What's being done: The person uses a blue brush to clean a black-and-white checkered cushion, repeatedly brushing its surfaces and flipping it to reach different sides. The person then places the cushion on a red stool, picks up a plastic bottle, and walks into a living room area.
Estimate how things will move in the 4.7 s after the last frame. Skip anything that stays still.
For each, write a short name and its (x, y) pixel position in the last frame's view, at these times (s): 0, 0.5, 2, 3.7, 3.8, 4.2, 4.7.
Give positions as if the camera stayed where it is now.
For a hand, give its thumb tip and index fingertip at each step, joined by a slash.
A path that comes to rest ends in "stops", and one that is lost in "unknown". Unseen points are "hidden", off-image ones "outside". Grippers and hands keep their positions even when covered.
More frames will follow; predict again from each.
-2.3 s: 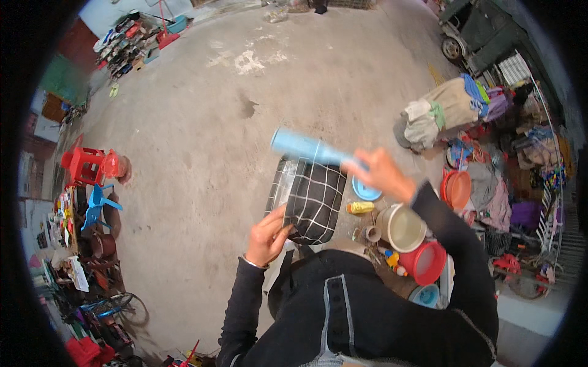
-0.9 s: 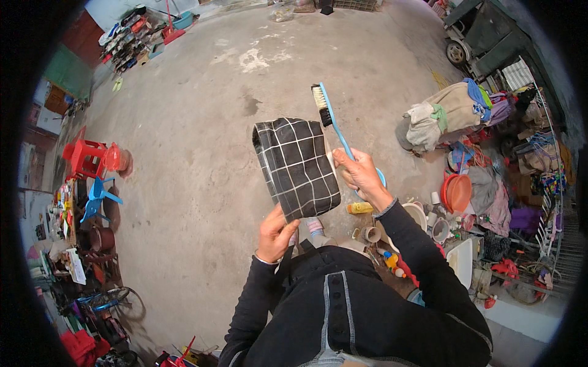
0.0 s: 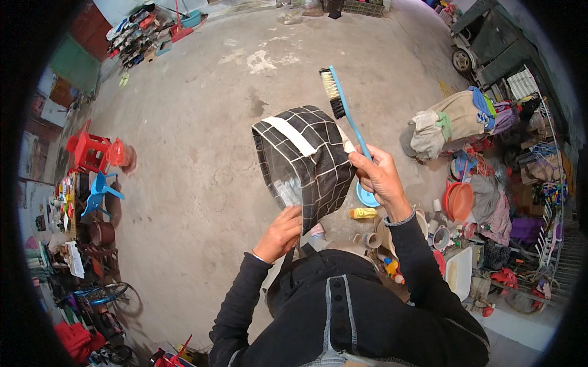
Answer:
black-and-white checkered fabric basket: (303, 163) (306, 175) (299, 186) (304, 184) (308, 191) (308, 191) (292, 201)
blue hand brush: (347, 114) (325, 132) (316, 163) (312, 199) (309, 186) (307, 178) (314, 195)
left hand: (299, 232)/(307, 224) (275, 176)/(287, 168) (275, 185)/(286, 179) (306, 221)/(302, 198) (309, 221)/(304, 195) (306, 222)/(298, 194) (271, 199)/(286, 189)
right hand: (354, 154)/(352, 156) (332, 164)/(338, 164) (336, 182)/(346, 186) (340, 204)/(351, 202) (336, 190)/(347, 189) (338, 191)/(347, 189) (343, 209)/(352, 208)

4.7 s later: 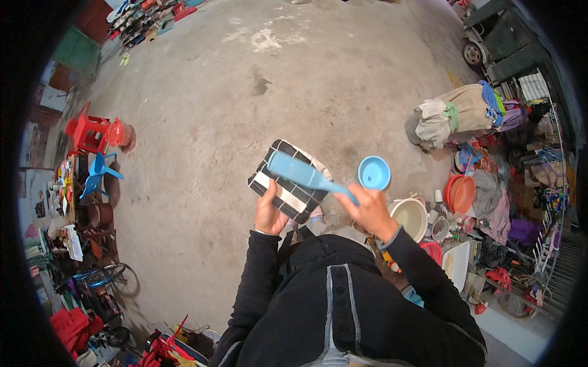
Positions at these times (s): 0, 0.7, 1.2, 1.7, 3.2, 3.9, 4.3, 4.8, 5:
black-and-white checkered fabric basket: (289, 183) (294, 185) (294, 184) (285, 183) (277, 185) (261, 173) (265, 172) (275, 176) (277, 181)
blue hand brush: (312, 178) (355, 143) (312, 188) (306, 158) (358, 152) (331, 162) (373, 147) (275, 192) (356, 138)
left hand: (268, 181)/(283, 170) (259, 185)/(284, 170) (261, 185)/(286, 171) (256, 184)/(281, 169) (217, 209)/(236, 184) (214, 192)/(233, 170) (216, 191)/(233, 169) (218, 188)/(240, 169) (216, 189)/(240, 171)
right hand: (342, 194)/(352, 194) (370, 173)/(380, 178) (343, 200)/(357, 202) (336, 183)/(348, 184) (377, 192)/(378, 199) (356, 198)/(364, 198) (389, 174)/(391, 182) (336, 188)/(344, 190) (367, 167)/(370, 172)

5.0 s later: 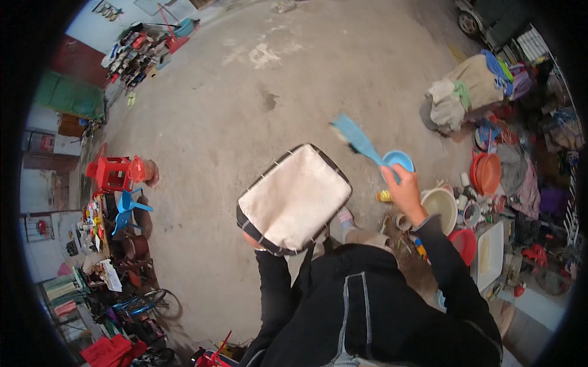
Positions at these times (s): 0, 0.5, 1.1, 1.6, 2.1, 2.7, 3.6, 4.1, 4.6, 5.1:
black-and-white checkered fabric basket: (294, 199) (293, 194) hidden hidden (298, 211) (303, 208) (324, 186) (327, 183) (318, 170) (330, 171)
blue hand brush: (363, 145) (286, 219) (344, 177) (307, 215) (379, 173) (327, 179) (369, 120) (341, 125) (365, 161) (345, 182)
right hand: (379, 174)/(383, 177) (346, 204)/(354, 202) (379, 206)/(386, 203) (359, 215)/(369, 212) (391, 192)/(394, 196) (366, 194)/(375, 191) (379, 153)/(378, 164) (351, 172)/(354, 173) (387, 189)/(392, 189) (385, 181)/(396, 182)

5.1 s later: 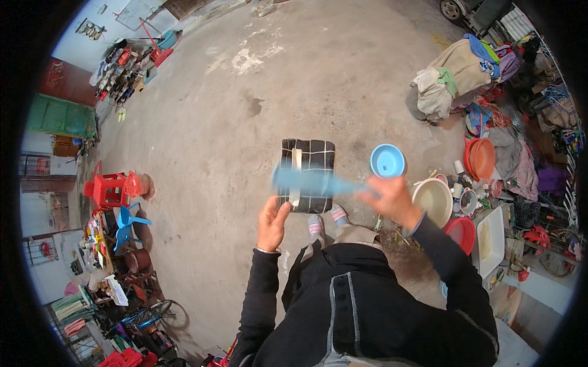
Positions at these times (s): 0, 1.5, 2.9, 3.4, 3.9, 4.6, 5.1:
black-and-white checkered fabric basket: (306, 174) (337, 187) (284, 177) (303, 190) (325, 220) (345, 226) (341, 220)
blue hand brush: (321, 183) (336, 145) (289, 205) (295, 209) (335, 224) (366, 208) (325, 219)
left hand: (287, 206)/(289, 199) (311, 215)/(297, 194) (290, 216)/(288, 210) (294, 228)/(288, 215) (302, 244)/(299, 229) (312, 245)/(305, 229) (315, 245)/(309, 226)
right hand: (361, 179)/(373, 179) (365, 178)/(370, 175) (313, 225)/(308, 213) (320, 220)/(314, 214) (353, 230)/(352, 229) (376, 219)/(374, 217) (357, 226)/(357, 225)

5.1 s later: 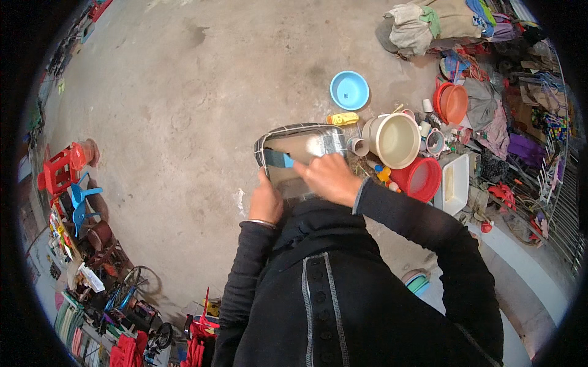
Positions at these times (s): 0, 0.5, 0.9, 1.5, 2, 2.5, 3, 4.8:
black-and-white checkered fabric basket: (300, 159) (308, 164) (302, 162) (304, 166) (286, 168) (281, 171) (285, 162) (240, 47)
blue hand brush: (281, 160) (326, 162) (293, 183) (333, 171) (310, 183) (313, 170) (311, 176) outside
left hand: (271, 190)/(262, 168) (274, 193)/(264, 168) (273, 195)/(264, 170) (273, 200)/(265, 173) (270, 204)/(262, 176) (256, 208)/(246, 186) (254, 183)/(247, 158) (222, 108)/(225, 86)
right hand: (322, 168)/(321, 166) (344, 176)/(339, 173) (324, 191)/(317, 184) (345, 183)/(341, 177) (327, 189)/(325, 186) (337, 184)/(332, 178) (331, 173)/(323, 166) (338, 32)/(327, 29)

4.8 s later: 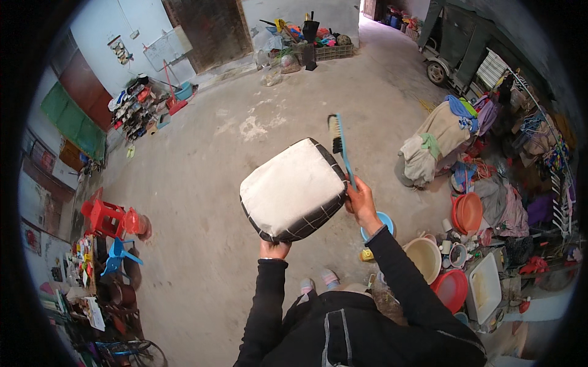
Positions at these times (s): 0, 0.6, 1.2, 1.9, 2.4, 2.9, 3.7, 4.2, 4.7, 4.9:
black-and-white checkered fabric basket: (294, 190) (267, 191) (260, 198) (277, 192) (280, 186) (276, 198) (297, 246) (315, 245) (310, 243) (313, 254)
blue hand brush: (343, 150) (312, 164) (404, 85) (283, 190) (404, 138) (337, 154) (338, 172) (313, 200) (322, 192) (339, 245)
left hand: (281, 227)/(283, 214) (269, 230)/(260, 216) (241, 227)/(249, 216) (251, 210)/(257, 200) (252, 204)/(257, 198) (249, 209)/(253, 201) (307, 259)/(299, 256) (291, 260)/(282, 251) (289, 243)/(283, 242) (290, 255)/(285, 255)
right hand: (347, 181)/(342, 179) (365, 178)/(363, 178) (338, 179)/(342, 180) (332, 191)/(342, 198) (327, 212)/(338, 216) (338, 202)/(342, 212) (341, 206)/(348, 218) (333, 230)/(337, 231) (348, 221)/(350, 223) (364, 254)/(361, 250)

